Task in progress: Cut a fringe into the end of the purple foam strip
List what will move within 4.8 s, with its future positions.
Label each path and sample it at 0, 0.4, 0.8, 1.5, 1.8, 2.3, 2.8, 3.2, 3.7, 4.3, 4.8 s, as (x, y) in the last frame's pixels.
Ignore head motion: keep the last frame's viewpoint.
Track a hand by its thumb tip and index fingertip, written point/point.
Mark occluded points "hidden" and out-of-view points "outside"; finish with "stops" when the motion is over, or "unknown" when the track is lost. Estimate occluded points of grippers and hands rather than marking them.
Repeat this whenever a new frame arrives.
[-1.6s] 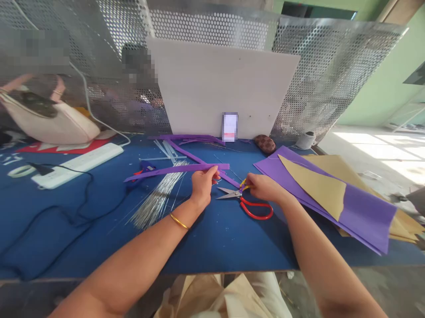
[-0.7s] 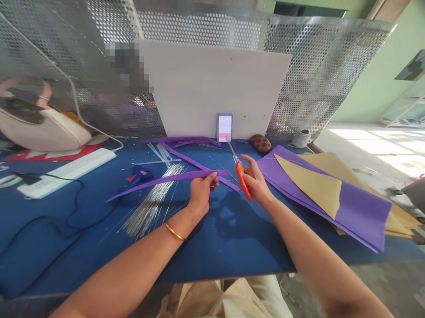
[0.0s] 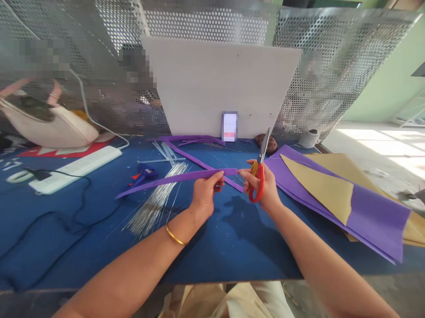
red-handled scissors: (260, 165) (261, 165) (251, 169) (242, 180) (238, 183) stops
purple foam strip: (178, 178) (183, 178) (181, 196) (174, 200) stops
left hand: (225, 172)/(223, 176) (238, 180)/(235, 195) (234, 180)/(234, 180) (220, 164)/(219, 166) stops
right hand: (242, 171)/(249, 163) (243, 173)/(250, 164) (236, 181)/(241, 167) (234, 187)/(235, 174) (229, 191)/(233, 177) (229, 192)/(232, 177) (229, 190)/(231, 181) (229, 192)/(232, 178) (229, 191)/(231, 183) (229, 191)/(235, 188) (230, 190)/(234, 183)

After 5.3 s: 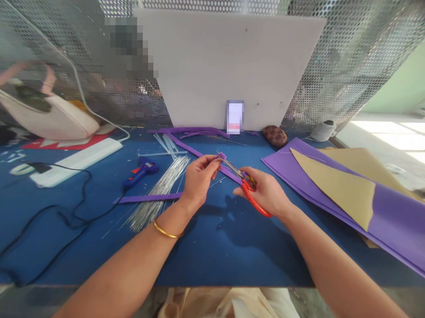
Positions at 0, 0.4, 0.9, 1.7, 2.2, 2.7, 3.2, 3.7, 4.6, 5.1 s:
right hand: (234, 189)/(238, 174) (233, 189)/(237, 180) (233, 189)/(239, 185) (234, 191)/(238, 174) (234, 190)/(238, 180) (234, 190)/(239, 182) (235, 189)/(241, 184) (235, 190)/(239, 176) (234, 191)/(243, 188) (235, 191)/(249, 191)

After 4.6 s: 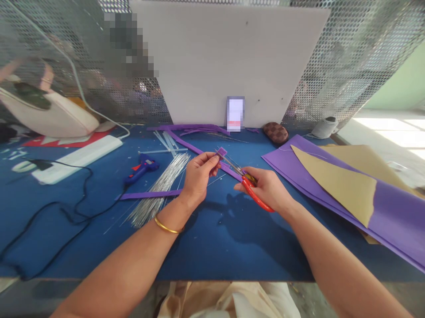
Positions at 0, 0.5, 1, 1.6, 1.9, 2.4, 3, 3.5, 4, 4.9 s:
red-handled scissors: (244, 177) (244, 177) (245, 176) (244, 177) (244, 177) (244, 177) (246, 176) (256, 168) stops
purple foam strip: (174, 193) (174, 193) (174, 192) (175, 192) (175, 192) (175, 193) (174, 193) (153, 199) stops
left hand: (221, 157)/(221, 160) (221, 158)/(221, 160) (222, 157)/(222, 160) (223, 159)/(222, 161) (223, 158)/(222, 161) (222, 159)/(222, 161) (222, 157)/(223, 160) (237, 149)/(238, 151) (241, 144)/(240, 149) (241, 146)/(242, 149)
right hand: (235, 187)/(243, 185) (235, 188)/(250, 188) (236, 188)/(240, 173) (235, 187)/(238, 175) (235, 185)/(238, 180) (235, 187)/(242, 184) (237, 186)/(244, 182) (247, 177)/(253, 174) (250, 175)/(252, 167) (249, 175)/(252, 167)

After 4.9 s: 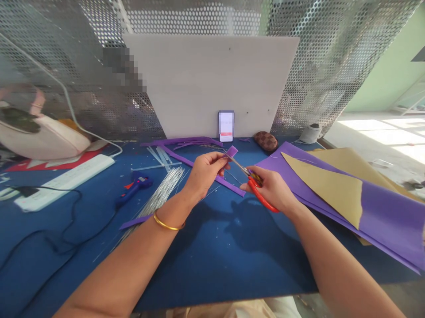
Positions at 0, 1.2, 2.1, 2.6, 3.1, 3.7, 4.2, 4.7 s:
purple foam strip: (145, 219) (136, 224) (229, 149) stops
right hand: (241, 186)/(244, 177) (240, 189)/(249, 186) (240, 191)/(243, 182) (240, 189)/(243, 182) (240, 188)/(241, 181) (240, 188)/(241, 183) (239, 190)/(245, 187) (239, 190)/(242, 179)

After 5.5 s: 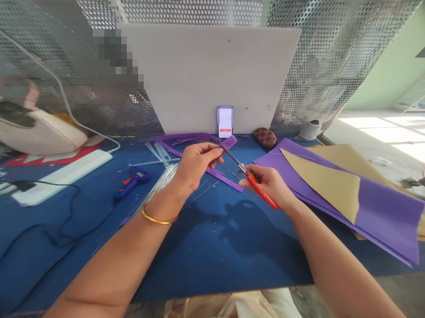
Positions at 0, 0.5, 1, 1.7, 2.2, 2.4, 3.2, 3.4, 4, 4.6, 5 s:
right hand: (238, 184)/(244, 181) (238, 185)/(245, 183) (236, 186)/(239, 174) (237, 186)/(243, 181) (238, 186)/(243, 183) (237, 186)/(241, 181) (235, 187)/(242, 182) (235, 186)/(244, 183) (236, 187)/(247, 186) (237, 186)/(243, 181) (236, 186)/(244, 182)

